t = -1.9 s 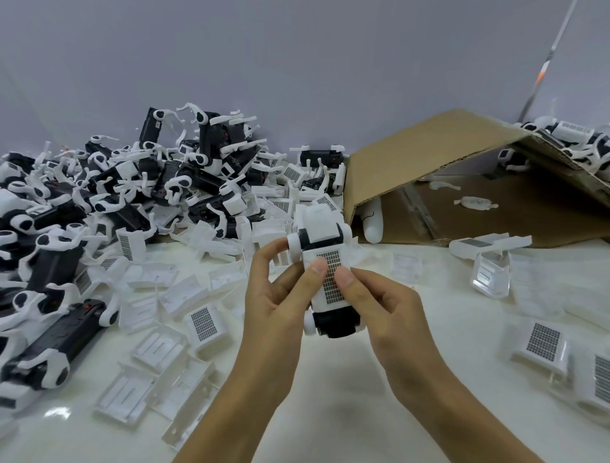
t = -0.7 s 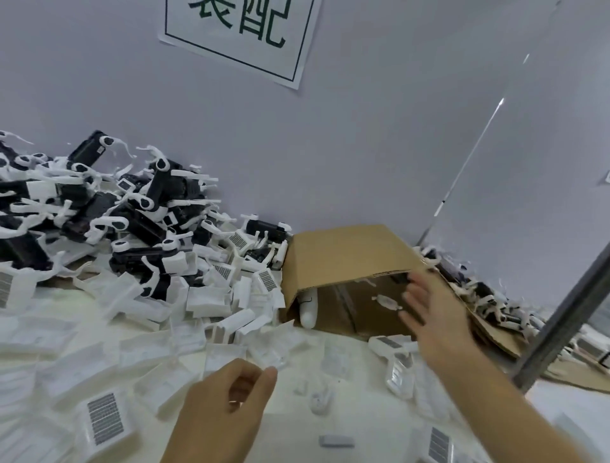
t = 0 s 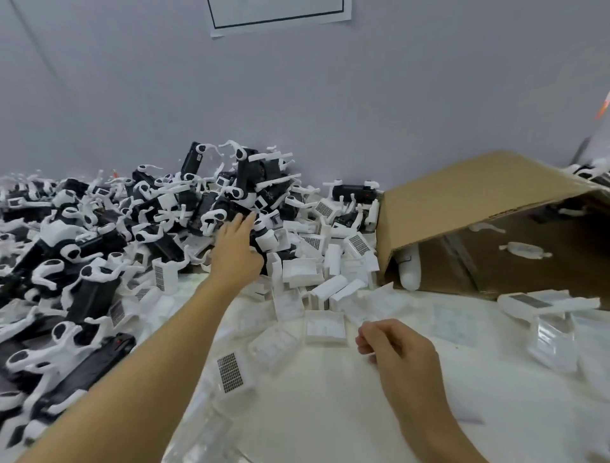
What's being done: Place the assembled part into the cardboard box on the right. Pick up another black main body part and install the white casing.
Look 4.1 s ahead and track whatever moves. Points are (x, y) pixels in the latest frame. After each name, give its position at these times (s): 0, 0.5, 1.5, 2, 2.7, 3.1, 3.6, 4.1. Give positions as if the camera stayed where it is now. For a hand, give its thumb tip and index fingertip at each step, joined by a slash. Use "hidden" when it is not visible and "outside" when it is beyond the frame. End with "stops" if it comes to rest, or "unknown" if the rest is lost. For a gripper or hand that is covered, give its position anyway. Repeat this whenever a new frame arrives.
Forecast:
black and white robot dog body: (254, 237) (291, 235) (340, 305) (376, 325) (358, 321) (324, 306) (327, 308) (330, 307)
left hand: (248, 251)/(250, 212) (330, 228)/(287, 207) (365, 315)/(360, 295) (350, 346)/(368, 298) (367, 338)/(351, 306) (304, 296)/(343, 288) (305, 295)/(348, 288) (310, 296)/(356, 291)
right hand: (365, 328)/(357, 343) (367, 307)/(361, 314) (330, 361)/(347, 310) (345, 352)/(378, 297) (420, 305)/(416, 288) (314, 394)/(328, 331) (328, 367)/(337, 356) (327, 366)/(331, 335)

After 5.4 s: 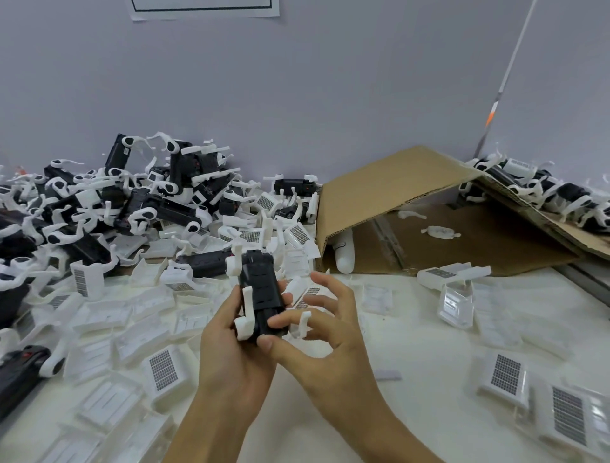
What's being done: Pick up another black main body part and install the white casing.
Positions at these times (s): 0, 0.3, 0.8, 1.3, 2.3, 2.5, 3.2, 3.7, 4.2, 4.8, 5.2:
black and white robot dog body: (261, 293) (250, 289) (253, 294) (288, 302) (283, 295) (297, 296) (291, 294) (306, 283) (359, 269) (513, 163) (513, 163)
white casing with grid pattern: hidden hidden (363, 293) (306, 295) (290, 299) (298, 298) (292, 297) (317, 303) (362, 267) hidden hidden
left hand: (244, 292)/(281, 283) (252, 282)/(266, 271) (249, 288)/(260, 266) (280, 289)/(299, 280) (300, 292)/(300, 282) (294, 294)/(300, 283) (284, 290)/(301, 278) (295, 312)/(305, 283) (310, 300)/(316, 296) (289, 303)/(299, 305) (237, 292)/(243, 293)
right hand: (257, 345)/(267, 326) (341, 277)/(330, 268) (350, 298)/(352, 286) (311, 291)/(312, 278) (281, 321)/(297, 291) (308, 284)/(294, 294) (297, 304)/(294, 286) (313, 316)/(322, 268) (360, 277)/(344, 275) (475, 183)/(463, 191) (317, 299)/(304, 311)

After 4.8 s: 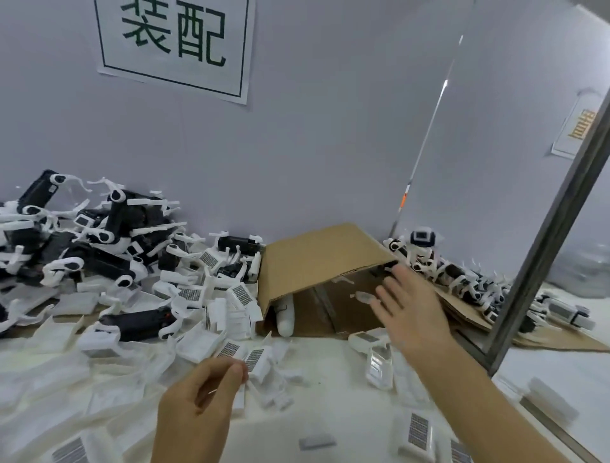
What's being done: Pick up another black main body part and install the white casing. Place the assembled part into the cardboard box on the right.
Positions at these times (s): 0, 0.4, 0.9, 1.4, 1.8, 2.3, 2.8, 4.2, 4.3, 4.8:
black and white robot dog body: (135, 325) (135, 325) (143, 318) (129, 267) (259, 358) (244, 357) (223, 357) (263, 382) (253, 377) (207, 357)
left hand: (235, 372)/(248, 375) (178, 360)/(187, 361) (133, 323)/(155, 292) (121, 267)/(128, 273) (247, 379)/(268, 338) (202, 344)/(246, 355) (231, 347)/(234, 346) (261, 406)/(260, 361) (250, 395)/(247, 360) (185, 339)/(231, 337)
right hand: (394, 267)/(385, 270) (261, 365)/(249, 379) (247, 371)/(240, 376) (249, 368)/(245, 371) (292, 347)/(228, 374) (261, 393)/(241, 350) (212, 409)/(232, 349) (301, 338)/(267, 368) (315, 340)/(267, 378) (207, 423)/(221, 368)

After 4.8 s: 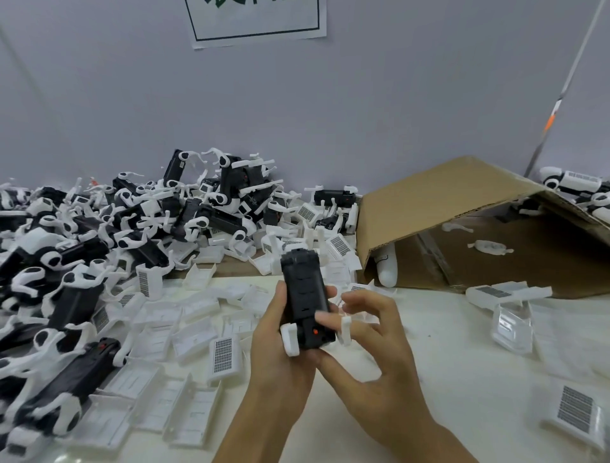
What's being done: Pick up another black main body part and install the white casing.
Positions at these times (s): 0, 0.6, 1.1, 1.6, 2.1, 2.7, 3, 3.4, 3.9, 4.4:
black and white robot dog body: (306, 298) (304, 299) (307, 300) (297, 287) (308, 295) (298, 287) (306, 290) (293, 289) (357, 306) (337, 300)
white casing with grid pattern: hidden hidden hidden hidden hidden (365, 334) (345, 354) (360, 342) (375, 310) (350, 323)
left hand: (285, 281)/(328, 281) (285, 282)/(326, 285) (288, 282)/(330, 289) (306, 292)/(308, 284) (306, 301)/(311, 293) (288, 295)/(286, 282) (297, 295)/(291, 281) (284, 293)/(294, 281) (351, 320)/(354, 301) (325, 302)/(330, 284)
right hand: (312, 357)/(319, 308) (307, 355)/(314, 328) (305, 358)/(311, 342) (339, 317)/(375, 283) (339, 319)/(338, 287) (359, 327)/(368, 296) (332, 335)/(338, 319) (338, 341)/(344, 294) (364, 318)/(372, 279) (325, 331)/(350, 296)

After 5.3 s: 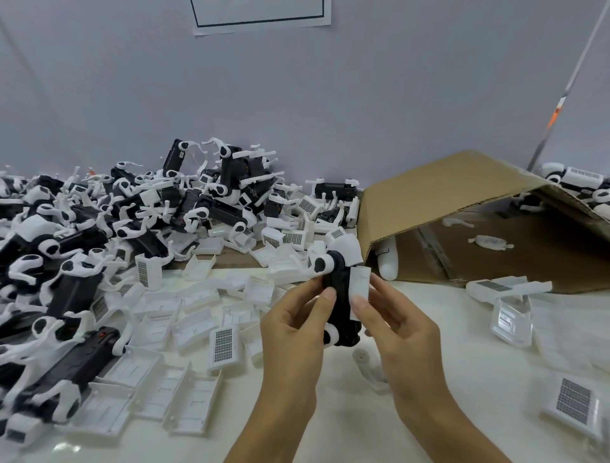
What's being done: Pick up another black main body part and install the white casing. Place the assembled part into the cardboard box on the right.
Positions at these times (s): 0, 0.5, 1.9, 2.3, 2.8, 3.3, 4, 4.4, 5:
black and white robot dog body: (340, 292) (336, 286) (551, 122) hidden hidden hidden hidden hidden hidden
black and white robot dog body: (223, 212) (223, 212) (223, 212) (223, 212) (223, 212) (229, 230) (308, 296) (310, 296) (314, 299)
white casing with grid pattern: (359, 289) (339, 292) (571, 100) hidden hidden hidden hidden hidden hidden
left hand: (330, 287)/(332, 268) (347, 293)/(332, 272) (348, 322)/(336, 342) (329, 311)/(312, 336) (204, 233)/(208, 217) (222, 234)/(217, 213) (296, 281)/(327, 275) (302, 282)/(330, 296) (302, 285)/(339, 304)
right hand: (357, 301)/(368, 271) (330, 319)/(353, 273) (585, 111)/(576, 122) (373, 300)/(366, 308) (339, 320)/(344, 334) (337, 329)/(347, 327) (372, 306)/(355, 291) (311, 340)/(311, 296) (322, 345)/(315, 307)

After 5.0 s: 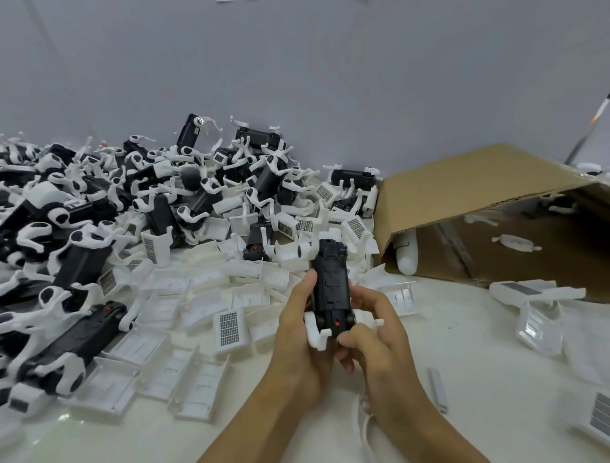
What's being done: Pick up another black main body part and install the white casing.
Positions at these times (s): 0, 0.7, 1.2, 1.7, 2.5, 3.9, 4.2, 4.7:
black and white robot dog body: (333, 288) (333, 288) (346, 280) (328, 275) (344, 276) (278, 281) (301, 285) (332, 297)
white casing with grid pattern: (399, 299) (399, 299) (399, 299) hidden hidden (387, 311) (383, 304) (361, 307)
left hand: (321, 273)/(359, 296) (326, 274)/(357, 286) (320, 276)/(349, 275) (325, 271)/(336, 264) (344, 278)/(350, 272) (271, 265)/(293, 265) (307, 267)/(323, 273) (336, 274)/(350, 279)
right hand: (339, 337)/(333, 297) (337, 337)/(337, 296) (359, 311)/(333, 294) (399, 302)/(386, 280) (333, 322)/(361, 280) (373, 317)/(381, 287) (397, 287)/(381, 296) (369, 286)/(352, 299)

